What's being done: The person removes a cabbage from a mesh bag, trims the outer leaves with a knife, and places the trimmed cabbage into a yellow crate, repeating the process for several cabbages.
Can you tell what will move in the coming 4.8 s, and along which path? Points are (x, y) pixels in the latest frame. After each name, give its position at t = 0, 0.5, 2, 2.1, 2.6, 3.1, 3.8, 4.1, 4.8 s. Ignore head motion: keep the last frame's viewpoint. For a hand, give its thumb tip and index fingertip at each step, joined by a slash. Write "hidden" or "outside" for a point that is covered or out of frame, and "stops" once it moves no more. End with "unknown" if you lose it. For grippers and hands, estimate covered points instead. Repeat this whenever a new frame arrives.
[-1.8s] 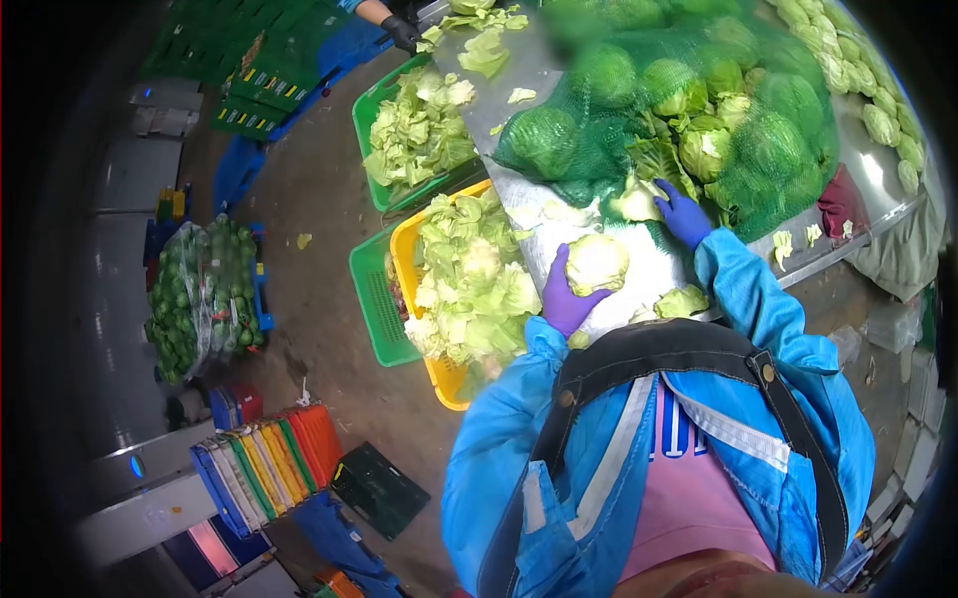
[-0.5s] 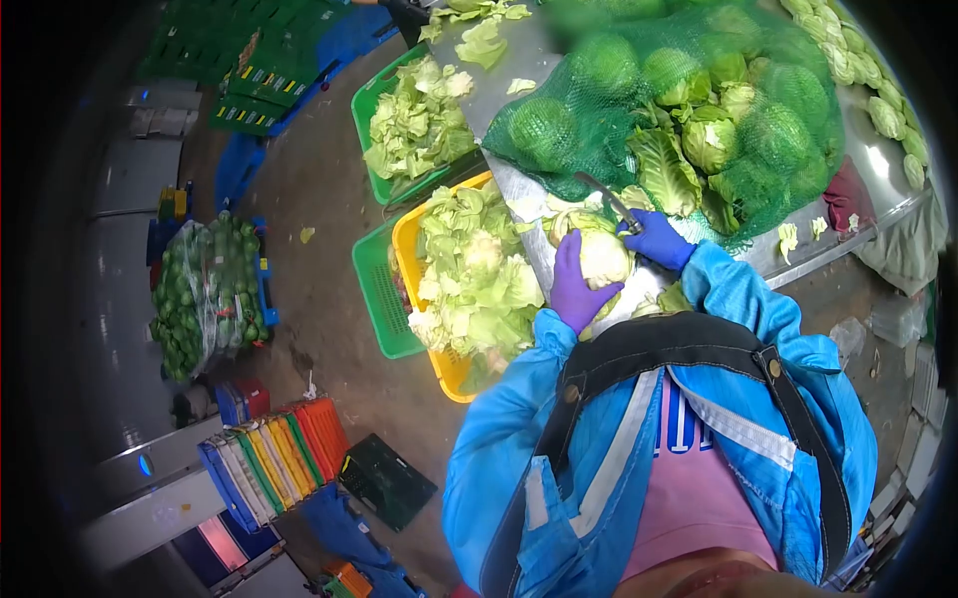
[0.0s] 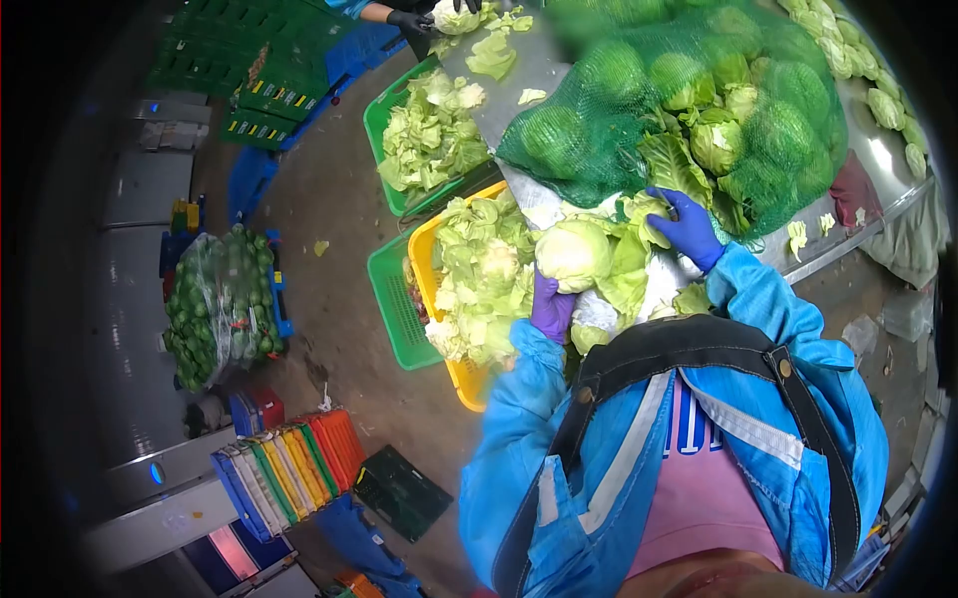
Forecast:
pale green cabbage: (572, 254) (562, 262) (622, 228) (699, 199) (869, 200) (894, 142) stops
pale green cabbage: (554, 139) (554, 139) (554, 139) (554, 139) (554, 139) (554, 139) (556, 121) (561, 121) (605, 185)
curved knife: (645, 196) (646, 195) (684, 239) (731, 187) (840, 225) (740, 83) (686, 93) (677, 100) (674, 164)
bunch of loose cabbage leaves: (626, 266) (632, 283) (632, 283) (632, 283) (612, 228) (488, 249) (462, 234) hidden hidden
left hand: (554, 278)/(552, 244) (551, 271)/(560, 242) (575, 224)/(613, 203) (641, 209)/(661, 190) (638, 275)/(657, 244) (481, 271)/(473, 259) (596, 113)/(570, 87) (572, 136)/(546, 111) (564, 193)/(537, 164)
right hand: (648, 225)/(649, 192) (658, 248)/(622, 207) (659, 274)/(654, 187) (707, 232)/(702, 176) (880, 212)/(865, 198) (732, 109)/(722, 93) (667, 118)/(665, 104) (663, 130)/(658, 120) (623, 198)/(620, 161)

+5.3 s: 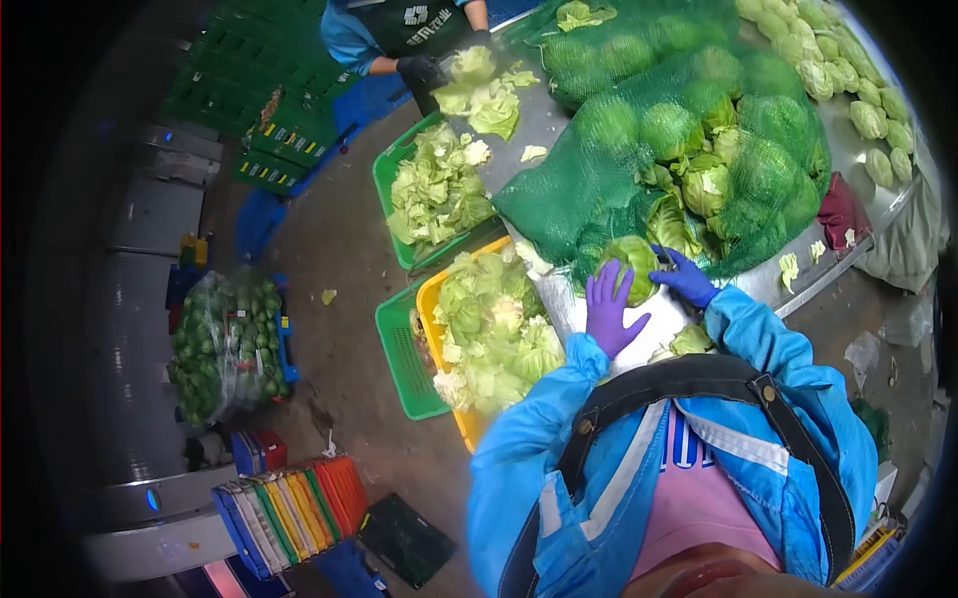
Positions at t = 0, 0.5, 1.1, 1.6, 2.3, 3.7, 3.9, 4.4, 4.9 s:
pale green cabbage: (627, 269) (613, 317) (602, 310) (586, 314) (588, 317) (602, 296) (606, 295) (613, 306) (602, 294)
curved knife: (663, 257) (659, 288) (663, 282) (621, 296) (614, 307) (613, 296) (610, 277) (613, 285) (616, 294)
left hand: (646, 319)/(630, 273) (636, 345)/(589, 302) (629, 339)/(592, 289) (597, 323)/(566, 303) (608, 325)/(577, 298) (621, 317)/(575, 281) (628, 316)/(577, 283) (615, 340)/(583, 280) (618, 304)/(572, 280)
right hand: (652, 279)/(653, 249) (651, 312)/(647, 298) (659, 300)/(660, 288) (635, 314)/(630, 291) (635, 325)/(625, 298) (636, 304)/(620, 273) (627, 292)/(621, 267) (633, 270)/(629, 236) (636, 306)/(628, 275)

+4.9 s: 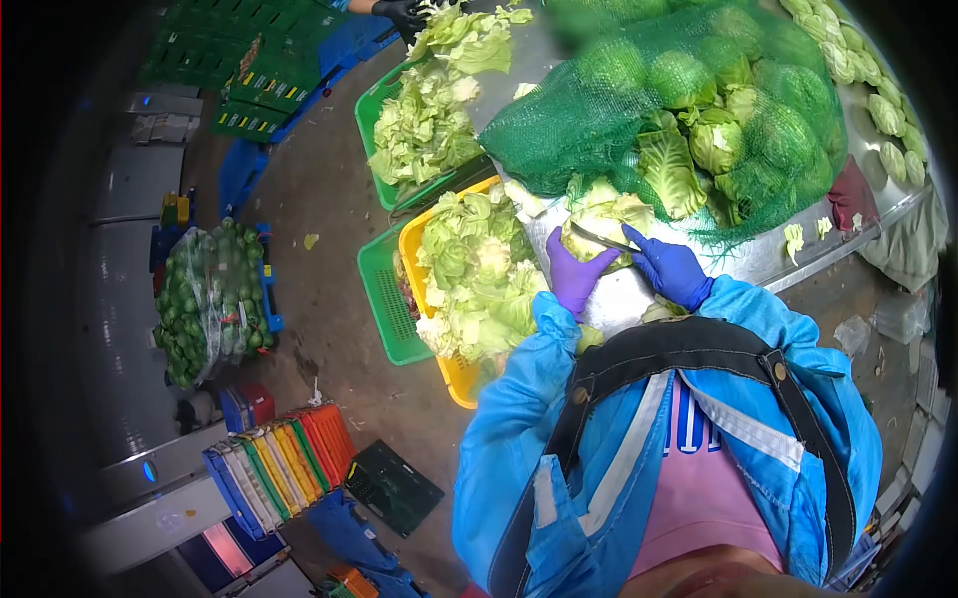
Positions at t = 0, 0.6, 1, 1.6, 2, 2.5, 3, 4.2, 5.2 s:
pale green cabbage: (597, 242) (602, 233) (605, 229) (610, 247) (617, 230) (619, 232) (625, 236) (612, 234) (607, 215)
curved knife: (614, 244) (617, 231) (611, 219) (619, 203) (624, 192) (627, 222) (642, 179) (641, 186) (619, 228)
left hand: (615, 255)/(566, 225) (630, 253)/(569, 215) (629, 252)/(573, 211) (612, 285)/(584, 219) (633, 259)/(584, 210) (629, 257)/(586, 207) (634, 272)/(600, 219) (628, 265)/(579, 228) (621, 233)/(578, 199)
right hand: (635, 259)/(628, 225) (641, 248)/(632, 214) (627, 233)/(623, 204) (649, 188)/(649, 166) (639, 211)/(631, 196) (647, 236)/(641, 199) (645, 195)/(650, 184) (643, 197)/(645, 180) (646, 240)/(636, 208)

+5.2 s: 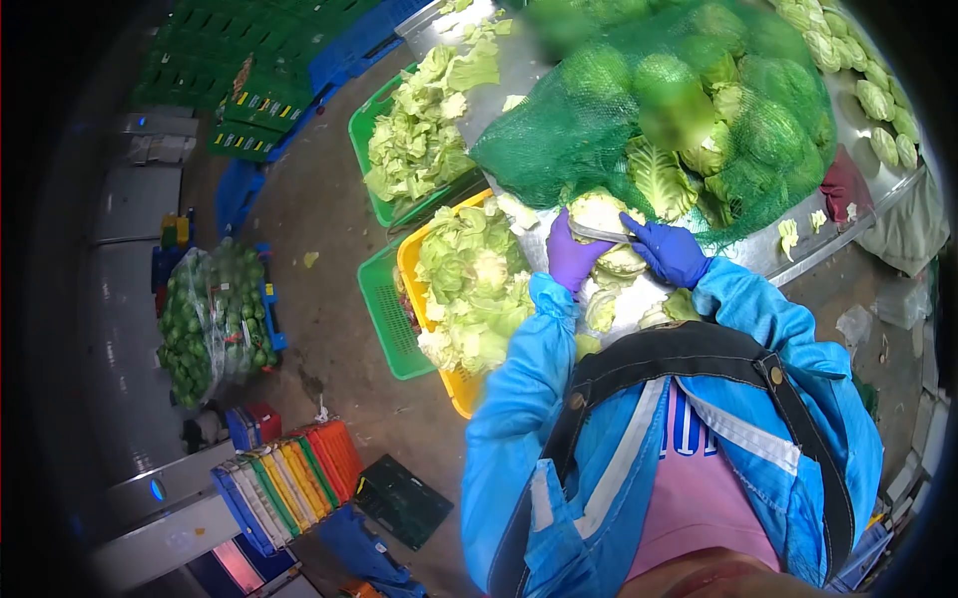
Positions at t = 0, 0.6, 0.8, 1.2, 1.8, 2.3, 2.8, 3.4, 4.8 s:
pale green cabbage: (599, 223) (596, 228) (600, 227) (602, 241) (593, 240) (583, 242) (590, 237) (596, 243) (599, 227)
curved knife: (611, 236) (600, 216) (599, 212) (614, 193) (616, 212) (609, 233) (604, 230) (609, 207) (604, 218)
left hand: (613, 240)/(570, 209) (610, 243)/(581, 208) (612, 245)/(578, 209) (620, 272)/(567, 224) (613, 260)/(558, 224) (609, 259)/(554, 227) (618, 261)/(564, 226) (587, 268)/(574, 215) (619, 255)/(577, 215)
right hand: (638, 246)/(626, 215) (625, 227)/(614, 198) (622, 224)/(615, 200) (624, 206)/(624, 187) (621, 227)/(614, 210) (626, 243)/(624, 208) (620, 240)/(611, 206) (610, 217)/(603, 193) (619, 226)/(612, 197)

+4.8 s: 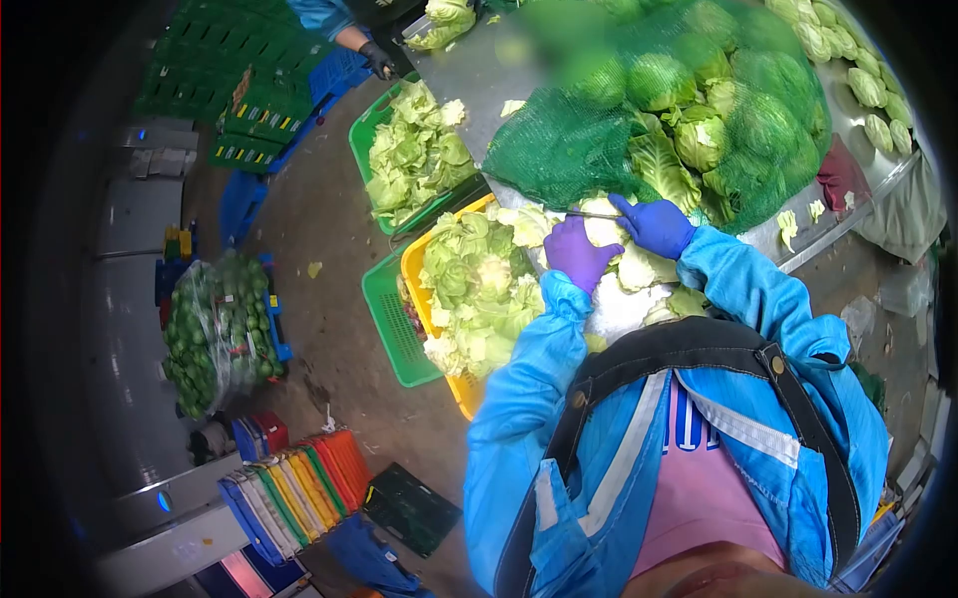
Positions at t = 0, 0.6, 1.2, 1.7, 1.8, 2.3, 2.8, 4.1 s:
pale green cabbage: (600, 226) (612, 235) (599, 250) (586, 237) (586, 236) (593, 236) (592, 234) (545, 242)
curved knife: (605, 217) (628, 165) (597, 186) (600, 234) (588, 251) (617, 208) (588, 202) (631, 214)
left hand: (621, 252)/(578, 214) (626, 264)/(587, 217) (613, 281)/(573, 240) (606, 260)/(566, 227) (601, 256)/(564, 222) (604, 268)/(564, 222) (611, 257)/(577, 211) (521, 252)/(561, 226)
right hand: (619, 223)/(612, 195) (635, 179)/(634, 164) (608, 210)/(602, 182) (605, 238)/(596, 202) (607, 255)/(592, 224) (630, 227)/(622, 212) (600, 218)/(600, 200) (603, 238)/(601, 182)

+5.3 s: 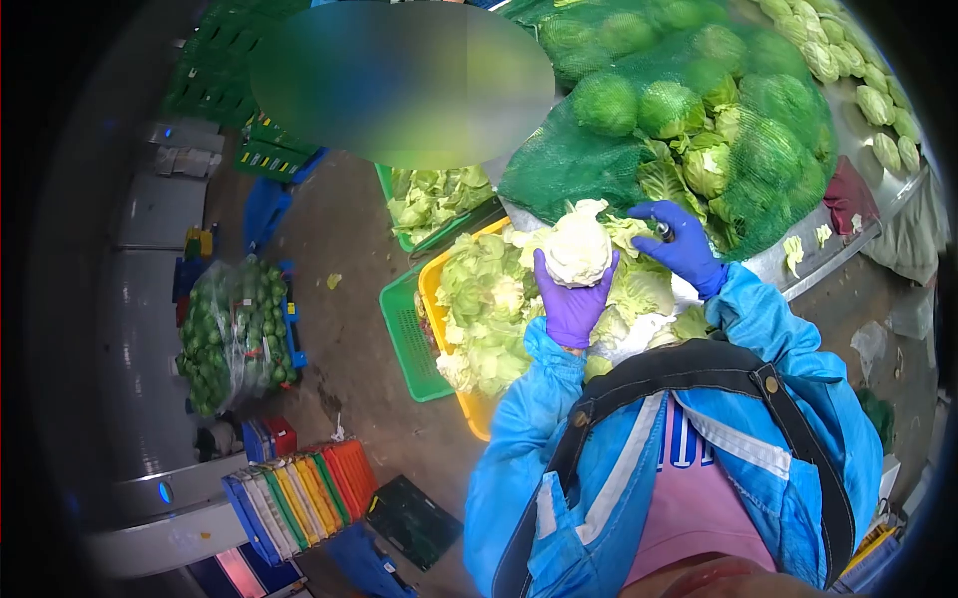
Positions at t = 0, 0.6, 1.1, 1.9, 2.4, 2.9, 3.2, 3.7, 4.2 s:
pale green cabbage: (578, 251) (590, 251) (606, 236) (853, 186) hidden hidden hidden hidden hidden
curved knife: (662, 229) (641, 252) (666, 241) (850, 219) (757, 125) (702, 169) (699, 173) (710, 178) (834, 223)
green mesh bag of cabbages: (674, 145) (674, 145) (674, 145) (674, 145) (674, 145) (679, 136) (675, 129) (680, 126) (682, 133)
bunch of loose cabbage leaves: (636, 284) (636, 284) (636, 284) (617, 278) (541, 278) (505, 312) (500, 306) stops
left hand: (536, 251)/(575, 228) (553, 250)/(586, 231) (568, 235)/(604, 214) (642, 280)/(640, 252) (612, 299)/(605, 264) (547, 355)/(522, 315) (551, 346)/(512, 315) (538, 369)/(527, 335) (539, 327)/(523, 318)
right hand: (637, 241)/(635, 213) (620, 263)/(616, 221) (646, 255)/(649, 224) (875, 200)/(863, 180) (752, 155)/(739, 142) (707, 182)/(703, 158) (702, 188)/(701, 164) (729, 199)/(732, 179) (825, 222)/(831, 220)

